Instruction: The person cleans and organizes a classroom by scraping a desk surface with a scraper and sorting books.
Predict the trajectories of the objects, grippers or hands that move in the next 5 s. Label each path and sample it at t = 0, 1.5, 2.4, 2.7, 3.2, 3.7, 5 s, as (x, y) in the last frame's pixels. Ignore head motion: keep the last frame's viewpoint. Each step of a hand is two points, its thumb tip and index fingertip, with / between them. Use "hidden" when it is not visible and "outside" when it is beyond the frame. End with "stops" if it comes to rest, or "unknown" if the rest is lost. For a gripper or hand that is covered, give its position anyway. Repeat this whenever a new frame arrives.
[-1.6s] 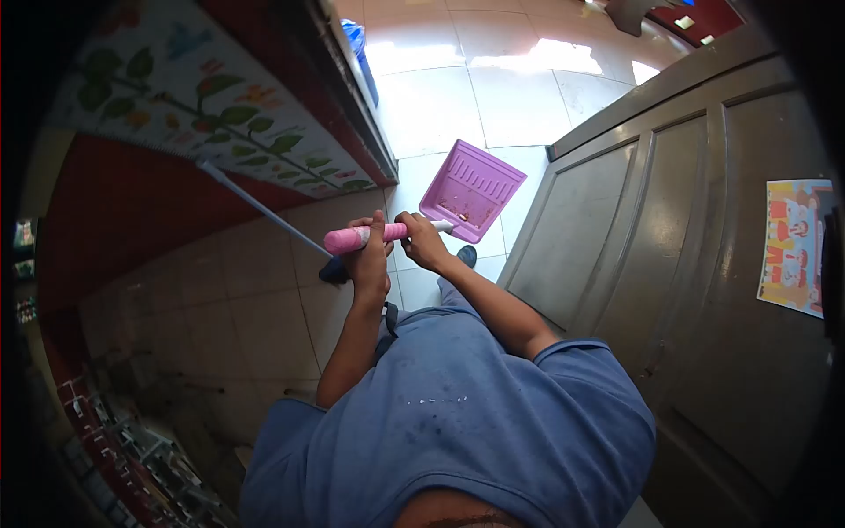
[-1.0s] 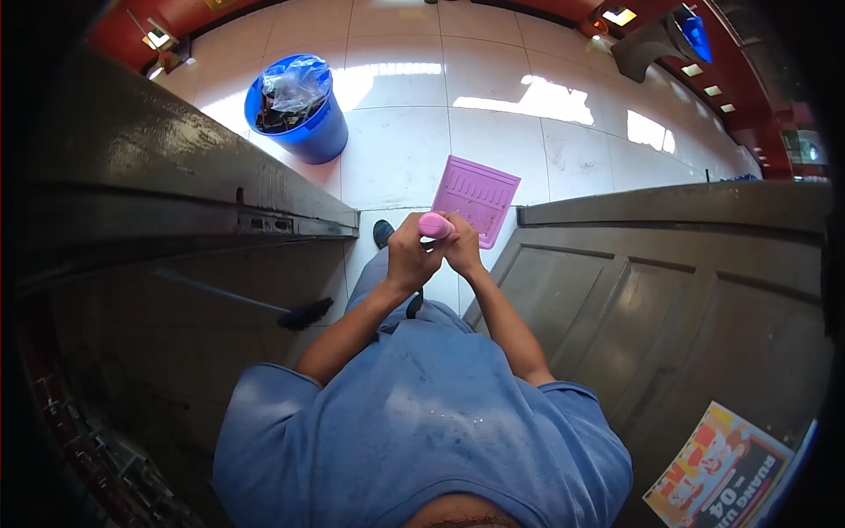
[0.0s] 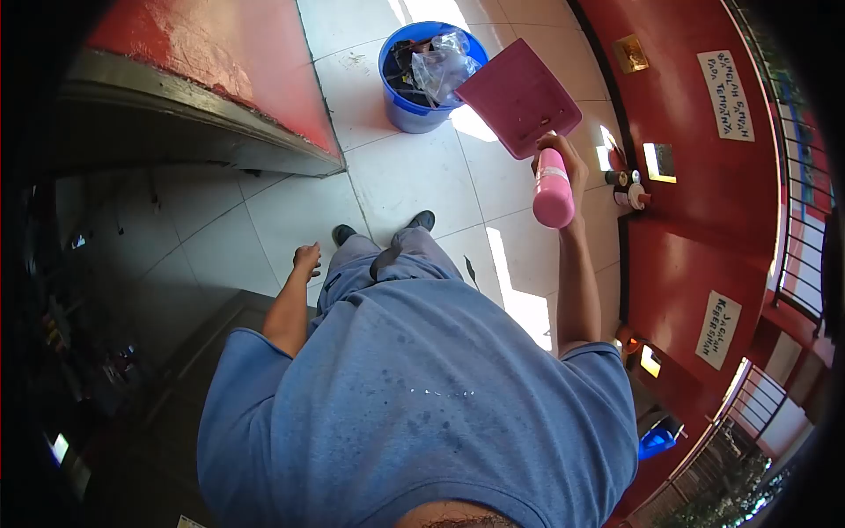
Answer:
pink long-handled dustpan: (522, 103) (452, 52) (385, 242) (324, 235) (231, 207) (210, 187) (254, 168)
left hand: (320, 243)/(320, 251) (341, 300)/(342, 302) (217, 301)/(216, 292) (175, 310)/(178, 306) (156, 304)/(159, 306) (137, 269)/(140, 269) (137, 272)/(139, 272)
right hand: (532, 159)/(541, 147) (467, 108)/(466, 101) (371, 265)/(373, 255) (294, 260)/(296, 242) (199, 208)/(199, 207) (204, 176)/(203, 170) (259, 143)/(271, 145)

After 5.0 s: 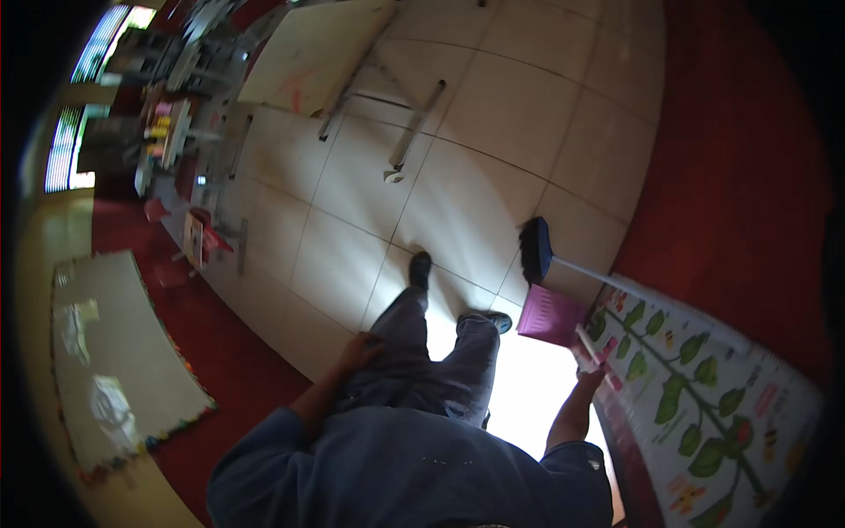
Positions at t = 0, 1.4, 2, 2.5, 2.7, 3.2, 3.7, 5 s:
pink long-handled dustpan: (552, 317) hidden hidden hidden hidden (531, 303) stops
beige desk with red stain: (317, 55) (307, 64) (279, 79) (243, 108) (235, 111) (216, 117) stops
left hand: (381, 348)/(378, 339) (250, 77)/(265, 85) (231, 93)/(246, 96) (200, 125)/(212, 126) (195, 129)/(207, 131) (184, 138)/(194, 142) (187, 143)/(195, 148) (231, 94)/(231, 98)
right hand: (602, 360)/(602, 362) (349, 79)/(370, 88) (300, 103)/(320, 111) (261, 115)/(280, 120) (250, 117)/(266, 123) (226, 116)/(242, 120) (217, 118)/(231, 123) (290, 48)/(296, 54)

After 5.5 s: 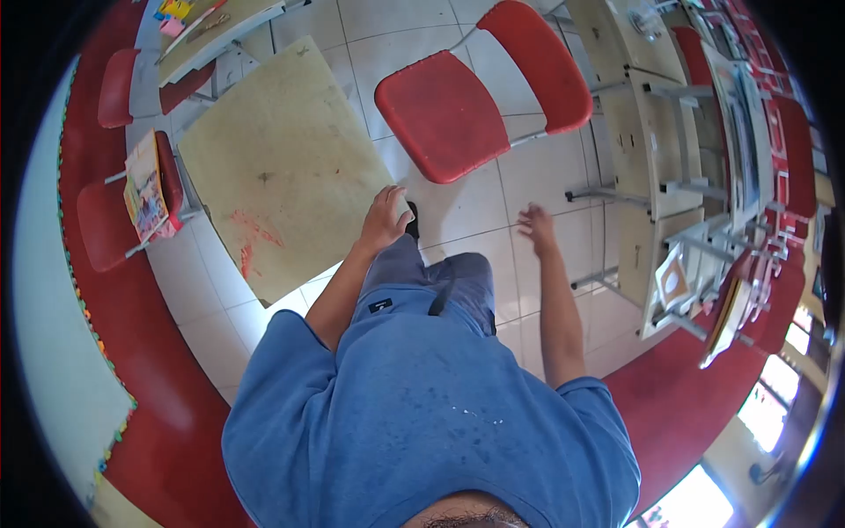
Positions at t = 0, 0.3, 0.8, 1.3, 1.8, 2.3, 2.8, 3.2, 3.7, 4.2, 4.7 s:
beige desk with red stain: (280, 172) (280, 172) (280, 172) (280, 172) (280, 172) (292, 172) (267, 169) (257, 156) (264, 141) (249, 157) (249, 157)
red chair with metal frame: (473, 103) (473, 103) (476, 95) (468, 97) (439, 94) (453, 84) stops
left hand: (409, 214)/(403, 190) (398, 186)/(384, 168) (413, 178)/(415, 187) (395, 184)/(403, 179) (411, 220)/(398, 222) (277, 300)/(278, 284) (223, 280)/(227, 263) (214, 268)/(218, 250) (216, 259)/(223, 247) (221, 158)/(209, 153) (220, 159)/(210, 154)
right hand: (530, 205)/(527, 205) (575, 73)/(603, 66) (555, 54)/(554, 54) (543, 53)/(542, 55) (507, 37)/(507, 37) (424, 123)/(427, 111) (329, 170)/(342, 168) (318, 160)/(336, 156) (325, 146)/(348, 142) (232, 40)/(233, 23) (229, 27)/(231, 17)

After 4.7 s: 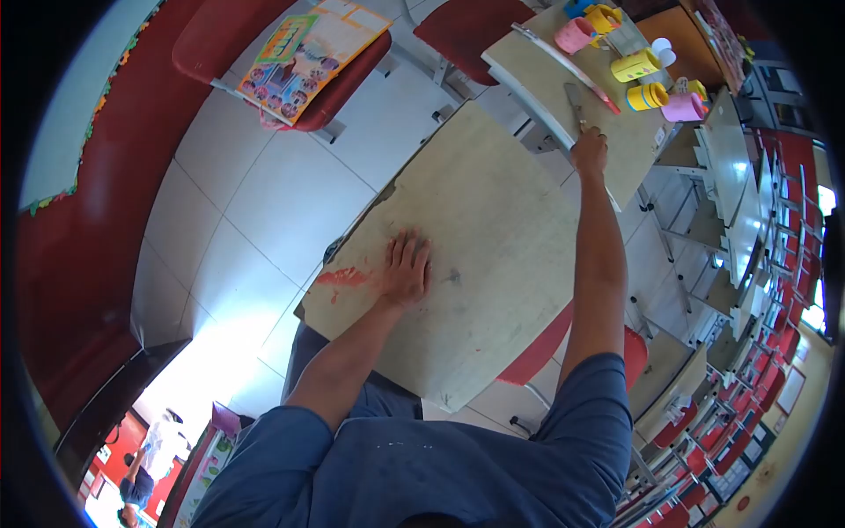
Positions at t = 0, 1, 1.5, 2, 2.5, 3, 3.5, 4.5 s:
metal scraper: (578, 112) (313, 325) (328, 289) (311, 289) (343, 279) (346, 282) (389, 297) (398, 251)
left hand: (429, 264)/(427, 239) (288, 277)/(290, 269) (329, 292)/(327, 317) (312, 289)/(301, 304) (344, 274)/(332, 287) (341, 282)/(325, 290) (383, 294)/(366, 301) (394, 250)/(378, 255)
right hand: (580, 135)/(593, 132) (302, 345)/(317, 329) (306, 310)/(321, 304) (280, 297)/(300, 298) (305, 286)/(316, 287) (311, 281)/(331, 289) (347, 293)/(361, 298) (360, 240)/(373, 257)

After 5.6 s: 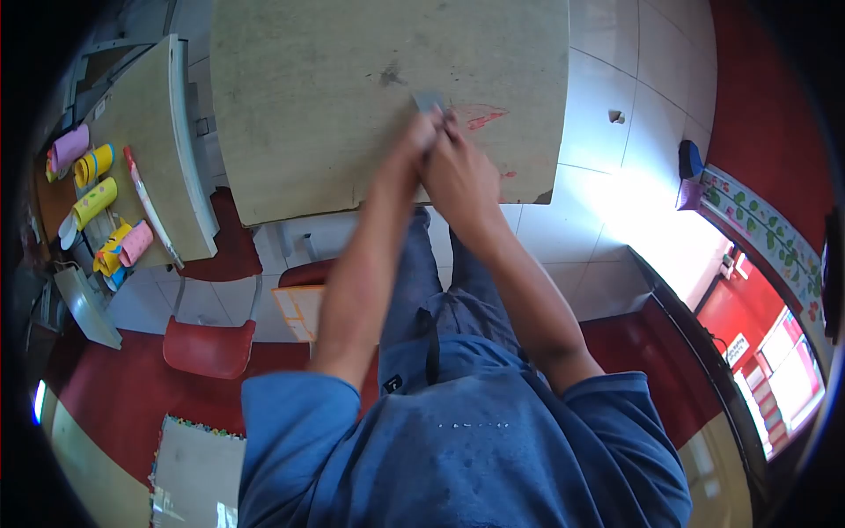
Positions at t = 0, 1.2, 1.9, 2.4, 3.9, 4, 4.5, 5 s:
metal scraper: (432, 107) (494, 177) (515, 197) (549, 103) outside (536, 39) outside (439, 22)
left hand: (439, 104)/(454, 119) (499, 176)/(507, 195) (519, 194)/(527, 212) (549, 102)/(557, 123) outside/(564, 12) (534, 31)/(550, 47) (480, 1)/(491, 9) (453, 28)/(468, 39)
right hand: (433, 156)/(448, 140) (509, 222)/(511, 207) (520, 245)/(526, 231) (550, 162)/(560, 138) (577, 20)/(574, 15) (554, 73)/(556, 55) outside (432, 28)/(447, 19)

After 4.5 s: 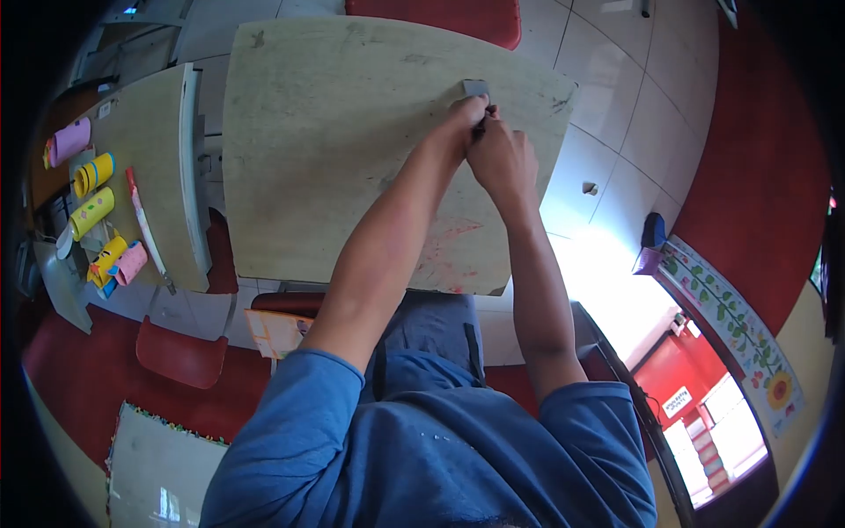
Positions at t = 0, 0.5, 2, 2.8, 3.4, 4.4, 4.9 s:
metal scraper: (477, 94) (443, 140) (248, 47) (265, 58) (254, 39) (272, 163) (230, 176)
left hand: (487, 108)/(494, 122) (455, 137)/(465, 155) (281, 41)/(283, 41) (298, 47)/(298, 46) (287, 32)/(289, 34) (283, 151)/(292, 161) (237, 173)/(244, 181)
right hand: (475, 134)/(488, 124) (436, 167)/(451, 151) (240, 78)/(262, 64) (251, 79)/(272, 74) (242, 62)/(264, 45) (272, 197)/(275, 167) (248, 221)/(249, 195)

